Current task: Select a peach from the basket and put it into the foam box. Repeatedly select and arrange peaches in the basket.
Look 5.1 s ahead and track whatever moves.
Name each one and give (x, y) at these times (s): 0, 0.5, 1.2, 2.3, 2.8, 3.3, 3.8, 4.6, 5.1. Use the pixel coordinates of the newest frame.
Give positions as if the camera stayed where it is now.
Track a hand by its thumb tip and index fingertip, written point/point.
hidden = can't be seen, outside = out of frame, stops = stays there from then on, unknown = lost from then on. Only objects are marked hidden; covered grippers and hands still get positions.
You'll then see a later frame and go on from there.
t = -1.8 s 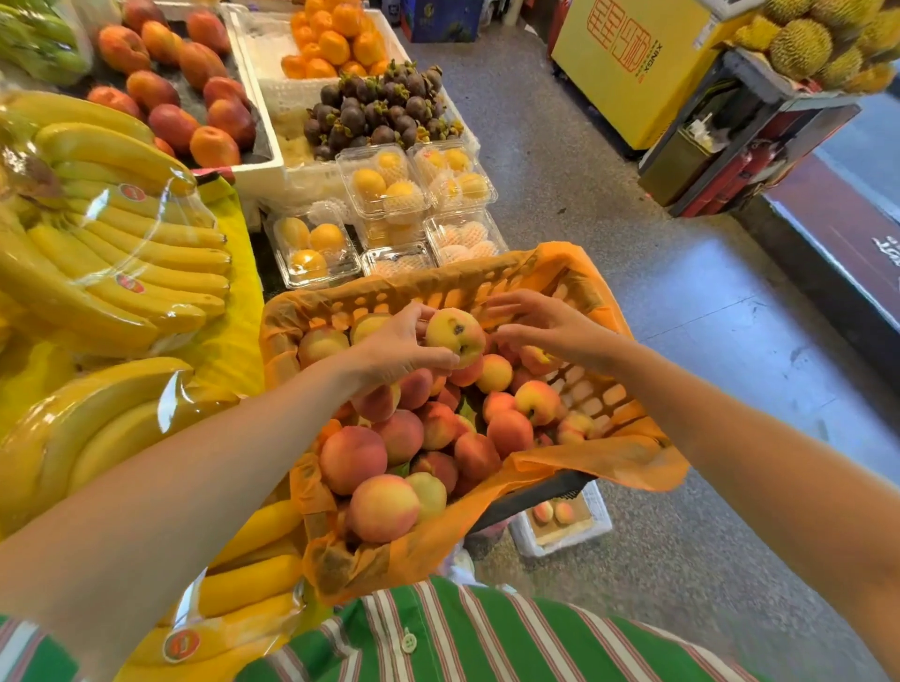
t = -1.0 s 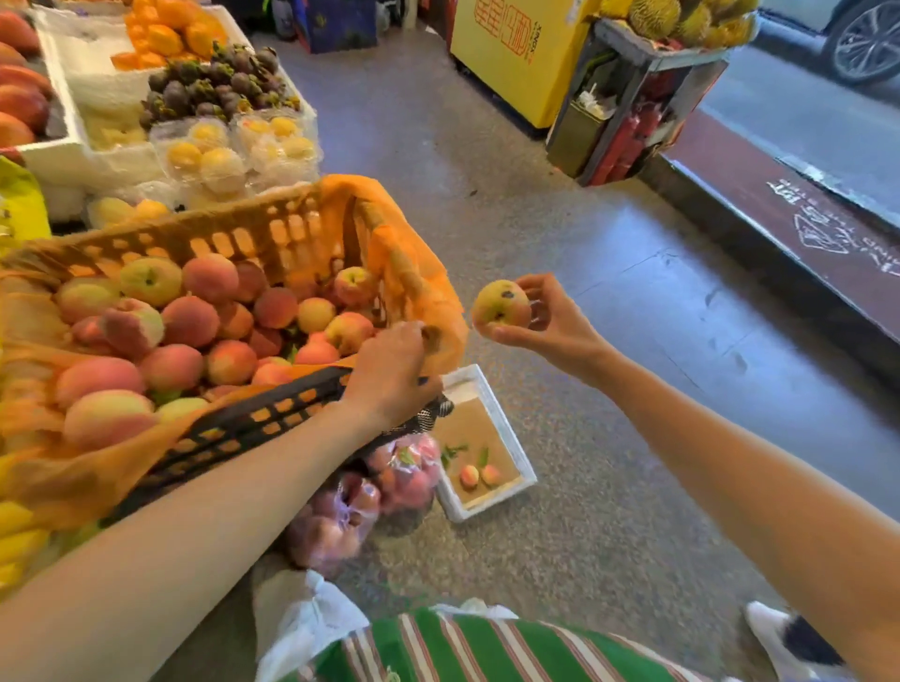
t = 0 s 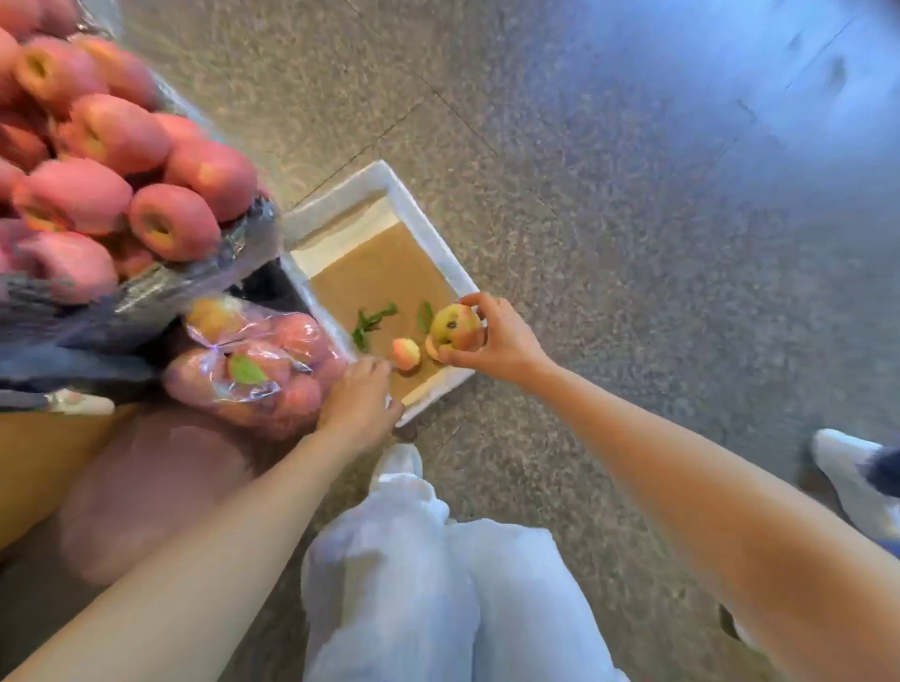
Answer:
yellow peach with dark spots: (456, 328) (430, 314) (393, 316) (393, 316) (393, 316) hidden hidden hidden hidden
left hand: (393, 397)/(392, 367) (386, 388)/(382, 364) (373, 363)/(386, 345) unknown
right hand: (438, 354)/(459, 305) (423, 331)/(433, 299) (439, 280)/(423, 269) unknown

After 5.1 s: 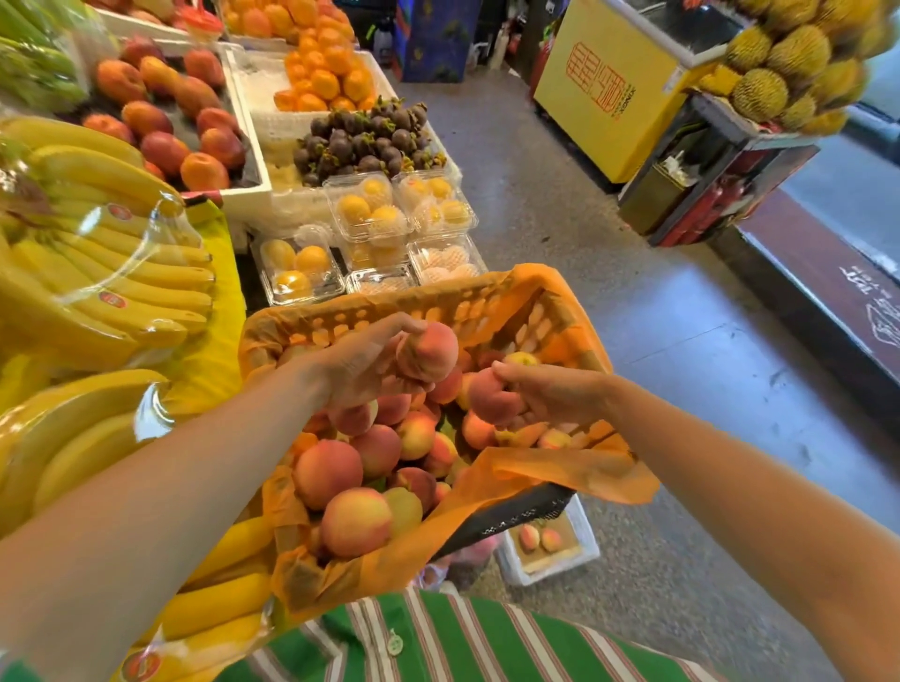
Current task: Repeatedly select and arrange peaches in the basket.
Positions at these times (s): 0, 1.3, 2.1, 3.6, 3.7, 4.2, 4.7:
red peach: (427, 352) (498, 336) (505, 334) stops
red peach: (495, 395) (544, 407) (544, 407) (544, 407) (544, 407) (544, 407) hidden
pink and yellow peach: (404, 350) (404, 350) (404, 350) (437, 337) (448, 326) (463, 331) (475, 357)
pink and green peach: hidden hidden hidden (501, 348) (518, 337) (552, 360) (548, 411)
left hand: (421, 328)/(428, 343) (509, 324)/(485, 334) (502, 342)/(503, 341) (451, 344)/(436, 311) (461, 327)/(452, 313) (467, 317)/(477, 316) (485, 346)/(484, 352)
right hand: (491, 370)/(477, 389) (560, 361)/(575, 319) (549, 352)/(565, 306) (507, 338)/(485, 347) (529, 320)/(491, 344) (550, 373)/(527, 347) (572, 449)/(548, 418)

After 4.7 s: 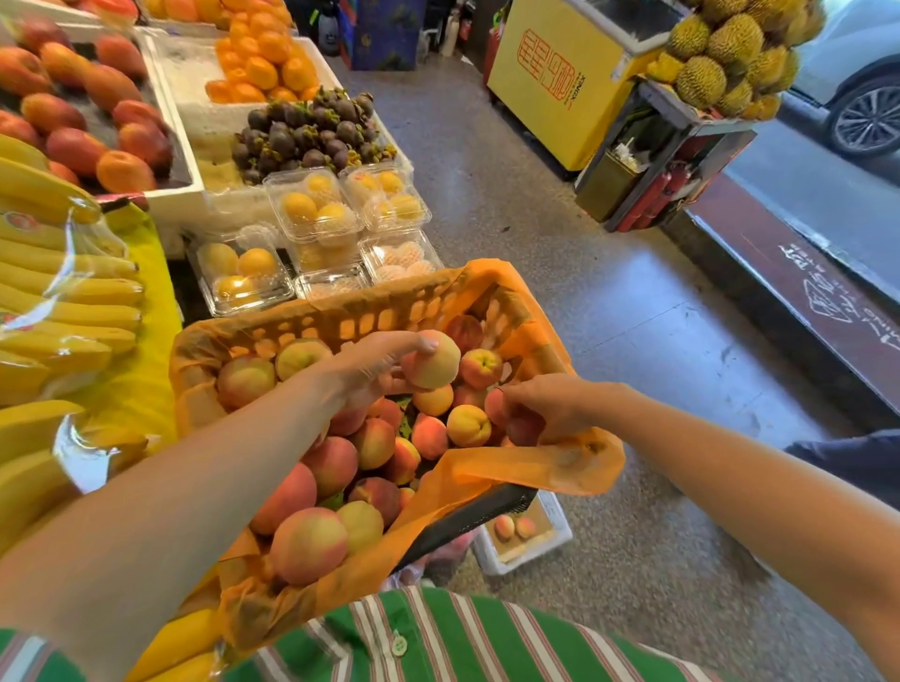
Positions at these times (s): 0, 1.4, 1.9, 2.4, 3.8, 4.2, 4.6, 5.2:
yellow-orange peach: (302, 421) (302, 421) (302, 421) (306, 415) (395, 354) (409, 371) (433, 367) (456, 384)
dark pink peach: (343, 409) (343, 409) (343, 409) (347, 402) (495, 397) (502, 430) stops
left hand: (439, 349)/(440, 354) (441, 365)/(431, 340) (316, 382)/(308, 373) (329, 433)/(309, 385) (404, 347)/(404, 344) (424, 366)/(417, 355) (449, 363)/(435, 355) (469, 381)/(437, 368)
right hand: (534, 445)/(509, 415) (508, 406)/(505, 401) (382, 394)/(372, 381) (338, 430)/(340, 374) (496, 413)/(477, 370) (517, 443)/(490, 412) (497, 383)/(488, 375) (509, 370)/(506, 335)

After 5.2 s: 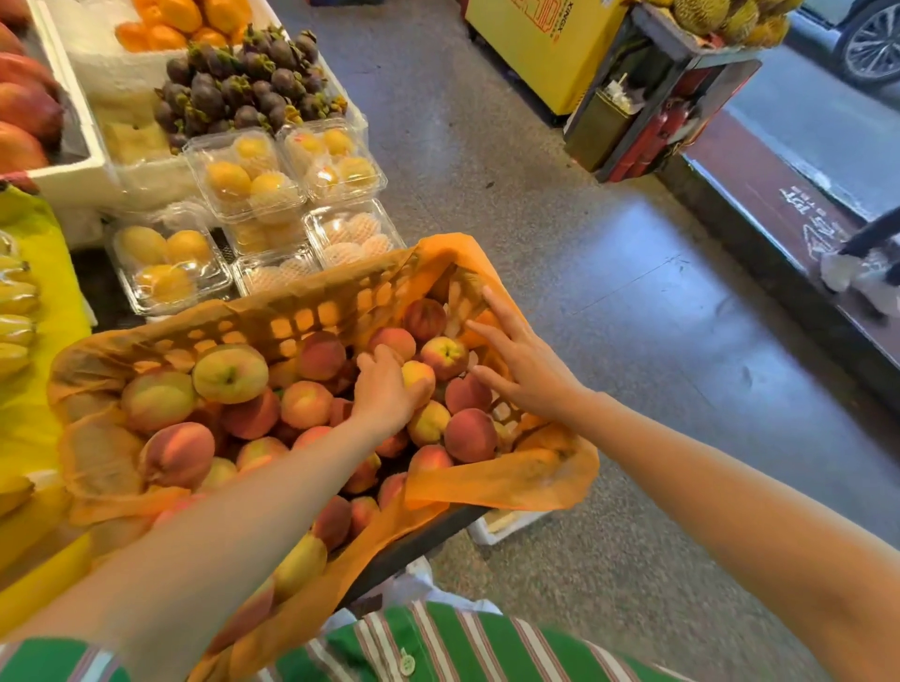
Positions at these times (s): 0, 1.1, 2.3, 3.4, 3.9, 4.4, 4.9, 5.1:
large pink and yellow peach: hidden (236, 593) (278, 405) (371, 369) (434, 324) (438, 317) stops
large red peach: hidden hidden (378, 426) (508, 417) stops
left hand: (429, 377)/(394, 363) (236, 648)/(266, 538) (274, 367)/(296, 361) (385, 362)/(378, 356) (441, 302)/(416, 307) (433, 327)/(416, 298) (351, 414)/(352, 409) (271, 501)/(292, 454)
right hand: (472, 366)/(469, 323) (284, 494)/(266, 444) (381, 422)/(363, 384) (504, 428)/(479, 402) (491, 378)/(477, 335) (489, 379)/(475, 343) (416, 380)/(407, 364) (352, 436)/(338, 407)

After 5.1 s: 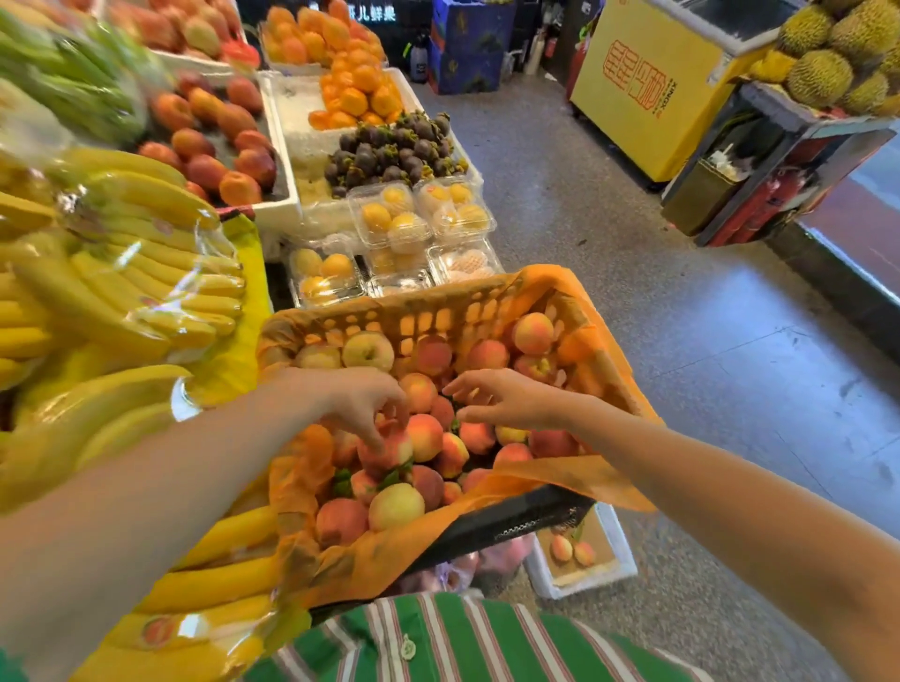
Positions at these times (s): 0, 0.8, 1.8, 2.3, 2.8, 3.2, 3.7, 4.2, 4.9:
peach with a green leaf: (384, 447) (402, 411) (454, 362) (457, 383) (470, 381) (459, 390) stops
red and yellow peach: (422, 436) (443, 419) (539, 377) (551, 384) (503, 426) (483, 430) (474, 447) stops
yellow-green peach: (367, 353) (367, 353) (367, 353) (367, 353) (367, 353) (367, 353) (369, 354) (371, 354) (387, 362)
pale yellow peach: (395, 508) (395, 508) (395, 508) (395, 508) (395, 508) (395, 508) (395, 508) (392, 507) (418, 432)
left hand: (388, 452)/(405, 422) (410, 423)/(420, 394) (460, 343)/(461, 355) (482, 380)/(458, 361) (484, 389)/(470, 358) (457, 384)/(462, 359) (403, 372)/(404, 358) (372, 382)/(369, 330) (395, 386)/(391, 338)
right hand: (456, 413)/(445, 391) (429, 426)/(424, 406) (544, 370)/(509, 371) (533, 401)/(537, 360) (498, 442)/(494, 402) (485, 429)/(474, 404) (468, 421)/(471, 407) (394, 501)/(386, 475) (430, 446)/(421, 416)

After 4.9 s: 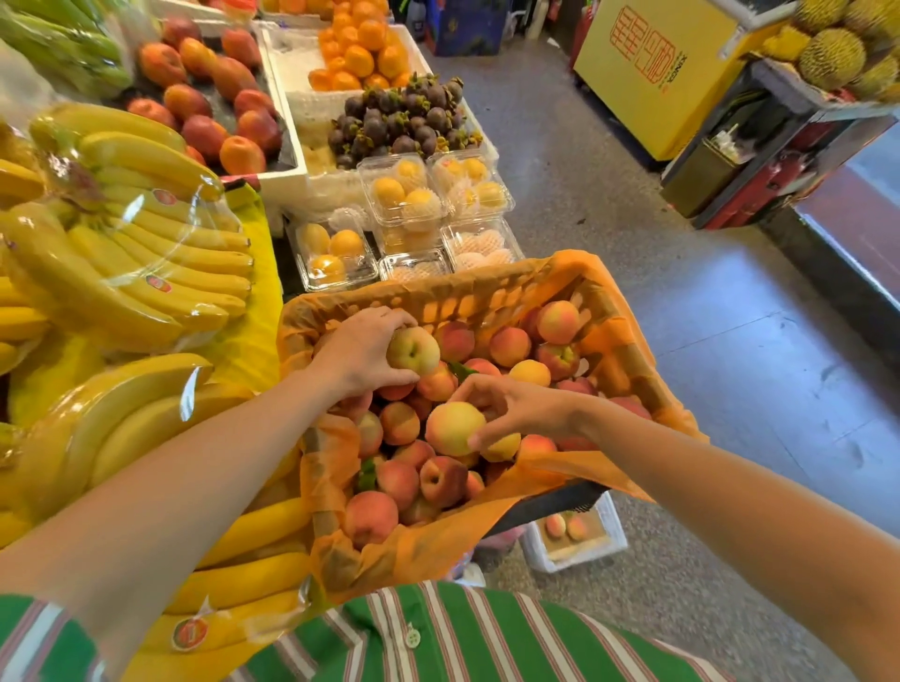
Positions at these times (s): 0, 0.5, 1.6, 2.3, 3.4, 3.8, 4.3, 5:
yellow-green peach: (412, 352) (462, 356) (508, 340) (497, 341) stops
pale yellow peach: (454, 427) (539, 391) (541, 400) (533, 415) (533, 415) (533, 415) (533, 415) hidden
pink peach: (343, 390) (343, 390) (343, 390) (354, 386) (379, 388) (335, 387) (337, 390) (404, 338)
red-orange peach: (370, 518) (370, 518) (370, 518) (370, 518) (370, 518) (370, 518) (376, 502) (484, 382)
left hand: (422, 377)/(415, 326) (461, 331)/(478, 347) (516, 352)/(505, 306) (377, 382)/(371, 384) (397, 415)/(384, 369) (337, 414)/(331, 367) (341, 416)/(336, 369) (429, 371)/(422, 319)
right hand: (465, 441)/(451, 409) (543, 374)/(503, 374) (534, 420)/(526, 384) (444, 449)/(433, 428) (419, 385)/(406, 396) (385, 487)/(376, 461) (381, 519)/(367, 478) (495, 392)/(460, 372)

